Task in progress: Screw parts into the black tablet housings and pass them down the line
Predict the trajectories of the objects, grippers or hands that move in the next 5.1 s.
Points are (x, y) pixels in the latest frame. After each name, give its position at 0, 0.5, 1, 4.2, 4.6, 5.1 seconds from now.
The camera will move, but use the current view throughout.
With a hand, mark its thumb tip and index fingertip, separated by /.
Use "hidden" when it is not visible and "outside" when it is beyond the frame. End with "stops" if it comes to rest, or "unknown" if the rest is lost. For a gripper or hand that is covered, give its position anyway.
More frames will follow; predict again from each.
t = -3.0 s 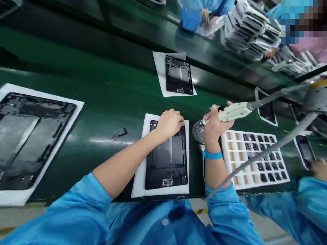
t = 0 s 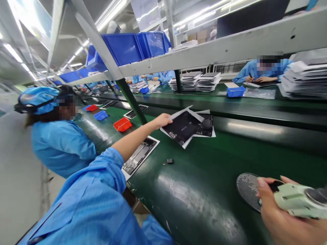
pale green electric screwdriver: hidden hidden (290, 197) (301, 196) stops
black tablet housing on white sheet: (183, 127) (174, 118) (170, 123) stops
black tablet housing on white sheet: (204, 125) (204, 125) (198, 124) (203, 210) (204, 207) (204, 207)
left hand: (173, 124)/(174, 123) (177, 121)/(177, 118) (186, 128)/(183, 127) (215, 171)/(211, 170) (232, 184)/(230, 187) (236, 184)/(235, 188)

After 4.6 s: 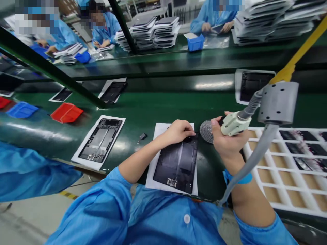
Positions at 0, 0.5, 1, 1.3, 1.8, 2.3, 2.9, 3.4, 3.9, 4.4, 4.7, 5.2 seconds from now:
pale green electric screwdriver: (235, 124) (235, 124) (239, 121) (254, 114) (243, 109) (245, 110) (248, 112) (220, 116) (217, 116) (239, 101) (234, 102) (233, 104)
left hand: (195, 135)/(194, 137) (199, 133)/(198, 137) (198, 133)/(198, 134) (199, 132)/(199, 134) (200, 132)/(198, 134) stops
right hand: (211, 121)/(221, 117) (211, 121)/(221, 117) (213, 119)/(227, 112) (226, 108)/(244, 107) (220, 106)/(239, 103) (221, 106)/(240, 103) (221, 107)/(240, 103) (198, 113)/(214, 108) (195, 115)/(210, 110) (216, 100)/(235, 94) (212, 102)/(228, 96) (211, 103)/(227, 97)

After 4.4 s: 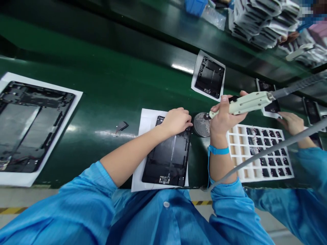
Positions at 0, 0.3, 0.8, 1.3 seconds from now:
pale green electric screwdriver: (247, 103) (239, 103) (238, 105) (253, 116)
right hand: (227, 96)/(240, 94) (219, 97)/(232, 94) (218, 97)/(230, 94) (222, 105)/(241, 100)

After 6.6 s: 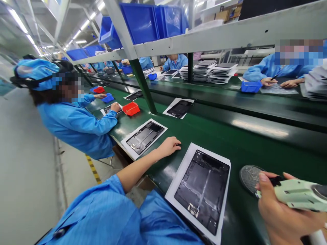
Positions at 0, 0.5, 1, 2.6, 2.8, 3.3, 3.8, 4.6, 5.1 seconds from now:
pale green electric screwdriver: (301, 195) (301, 195) (301, 195) (312, 204) (304, 196) (307, 197) outside (308, 166) (266, 156)
small black part: (178, 146) (182, 139) (200, 150) (219, 156) (216, 149) hidden hidden hidden hidden
left hand: (181, 148)/(182, 147) (184, 142)/(185, 142) (205, 155)/(204, 156) (220, 152)/(219, 154) (218, 147)/(217, 150) (227, 162)/(226, 166) (228, 164)/(226, 165) (231, 165)/(229, 168) (231, 165)/(230, 168)

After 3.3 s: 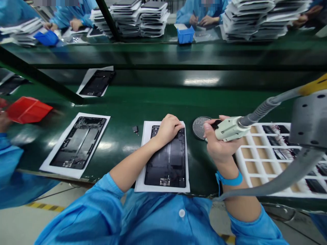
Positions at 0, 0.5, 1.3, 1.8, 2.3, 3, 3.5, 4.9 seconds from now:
pale green electric screwdriver: (231, 129) (244, 105) (230, 104) (204, 109) (199, 109) (236, 100) (234, 101) (202, 109)
right hand: (203, 125)/(216, 120) (215, 103)/(230, 95) (207, 102)/(222, 97) (184, 108)/(197, 100) (179, 110)/(194, 103) (213, 98)/(230, 93) (213, 99)/(227, 92) (181, 109)/(197, 101)

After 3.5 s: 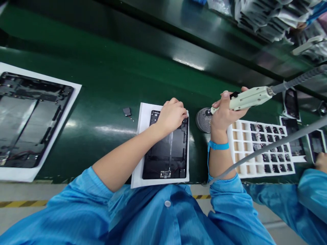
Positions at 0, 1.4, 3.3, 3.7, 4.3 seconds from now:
pale green electric screwdriver: (248, 99) (226, 103) (230, 115) (232, 114) (229, 116)
black tablet housing on white sheet: (167, 146) (167, 146) hidden (150, 94) (134, 52)
right hand: (229, 92)/(241, 88) (202, 97)/(216, 90) (220, 113)/(227, 106) (222, 111)/(226, 105) (216, 111)/(218, 107)

